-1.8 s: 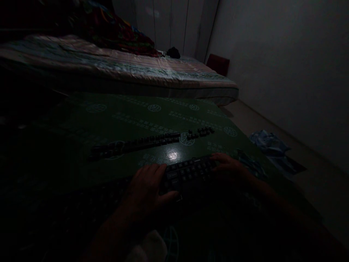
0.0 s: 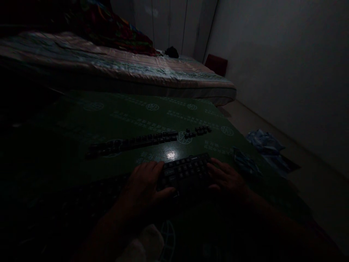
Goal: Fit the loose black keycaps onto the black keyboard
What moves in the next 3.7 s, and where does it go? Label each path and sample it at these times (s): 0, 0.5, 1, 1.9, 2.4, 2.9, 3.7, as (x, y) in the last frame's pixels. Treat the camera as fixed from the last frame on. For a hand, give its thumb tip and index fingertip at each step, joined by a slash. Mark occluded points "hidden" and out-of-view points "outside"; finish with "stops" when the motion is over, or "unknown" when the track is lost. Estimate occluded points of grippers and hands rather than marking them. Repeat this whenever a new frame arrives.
light-colored cloth towel: (143, 245) (143, 245) (143, 245) (143, 245) (143, 245) (138, 253) outside
left hand: (170, 188)/(166, 167) (170, 187)/(165, 169) (171, 187)/(166, 169) (180, 186)/(170, 171) (184, 184)/(174, 169) (168, 254)/(166, 219) outside
right hand: (210, 185)/(206, 174) (215, 182)/(210, 174) (218, 184)/(214, 173) (184, 227)/(177, 217) (181, 228)/(174, 217) (181, 230)/(176, 218) (183, 238)/(181, 223)

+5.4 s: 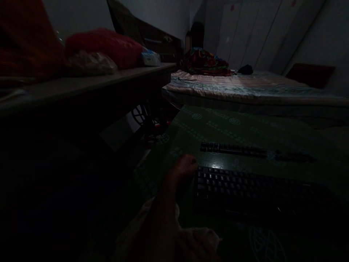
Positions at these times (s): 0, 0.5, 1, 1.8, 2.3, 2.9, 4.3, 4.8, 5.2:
black keycap: hidden hidden (207, 140) (204, 144) (209, 160) hidden hidden hidden hidden
left hand: (196, 165)/(197, 166) (198, 171)/(201, 172) (199, 173)/(202, 174) (201, 161)/(202, 162) (208, 162)/(207, 167) (204, 174)/(201, 179) (201, 191)/(198, 187) stops

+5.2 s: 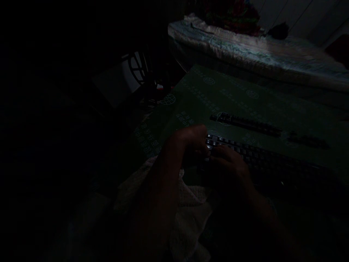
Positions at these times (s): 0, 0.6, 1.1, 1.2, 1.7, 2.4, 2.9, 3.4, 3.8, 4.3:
left hand: (207, 157)/(204, 151) (205, 158)/(203, 154) (204, 159)/(202, 155) (205, 159)/(202, 155) (204, 160)/(202, 156) (205, 162)/(201, 156) (205, 160)/(203, 156) (207, 159)/(204, 154) (206, 153)/(202, 150) (209, 149)/(203, 148)
right hand: (212, 163)/(207, 161) (214, 168)/(209, 161) (205, 172)/(205, 163) (206, 172)/(206, 163) (213, 173)/(215, 165) (212, 173)/(214, 165) (212, 173)/(214, 165) (214, 173)/(217, 164) (212, 173)/(214, 163) (208, 174)/(210, 161)

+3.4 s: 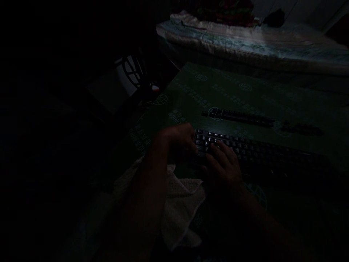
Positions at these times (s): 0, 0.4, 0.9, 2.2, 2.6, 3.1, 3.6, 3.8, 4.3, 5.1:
left hand: (196, 155)/(193, 150) (195, 149)/(192, 147) (197, 144)/(192, 144) (197, 146)/(191, 145) (197, 147)/(191, 146) (197, 144)/(191, 145) (194, 151)/(189, 149) stops
right hand: (203, 167)/(205, 158) (201, 167)/(203, 157) (198, 168)/(200, 157) (197, 165)/(198, 156) (203, 162)/(204, 154) (234, 143)/(232, 138) (232, 116)/(230, 118) (231, 118)/(229, 119) (217, 158)/(211, 152) (207, 165)/(205, 157)

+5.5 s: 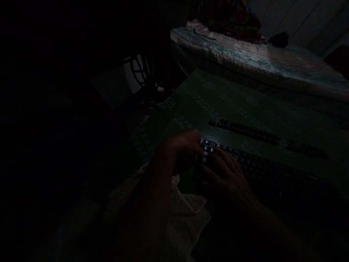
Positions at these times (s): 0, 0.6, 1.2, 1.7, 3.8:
right hand: (203, 182)/(201, 167) (211, 182)/(212, 171) (210, 181)/(210, 169) (205, 180)/(206, 168) (223, 118)/(221, 117)

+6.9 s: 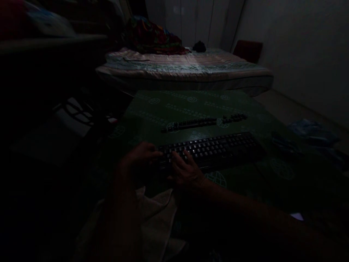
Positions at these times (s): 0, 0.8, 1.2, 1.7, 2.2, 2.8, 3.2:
left hand: (162, 153)/(157, 157) (162, 157)/(157, 160) (163, 158)/(158, 160) (162, 159)/(158, 161) (162, 159)/(158, 162) (163, 158)/(158, 160) (170, 157)/(171, 157)
right hand: (167, 179)/(168, 171) (172, 178)/(173, 169) (175, 178)/(176, 169) (177, 173)/(179, 170) (177, 169)/(179, 168) (180, 169)/(180, 170) (185, 163)/(185, 166)

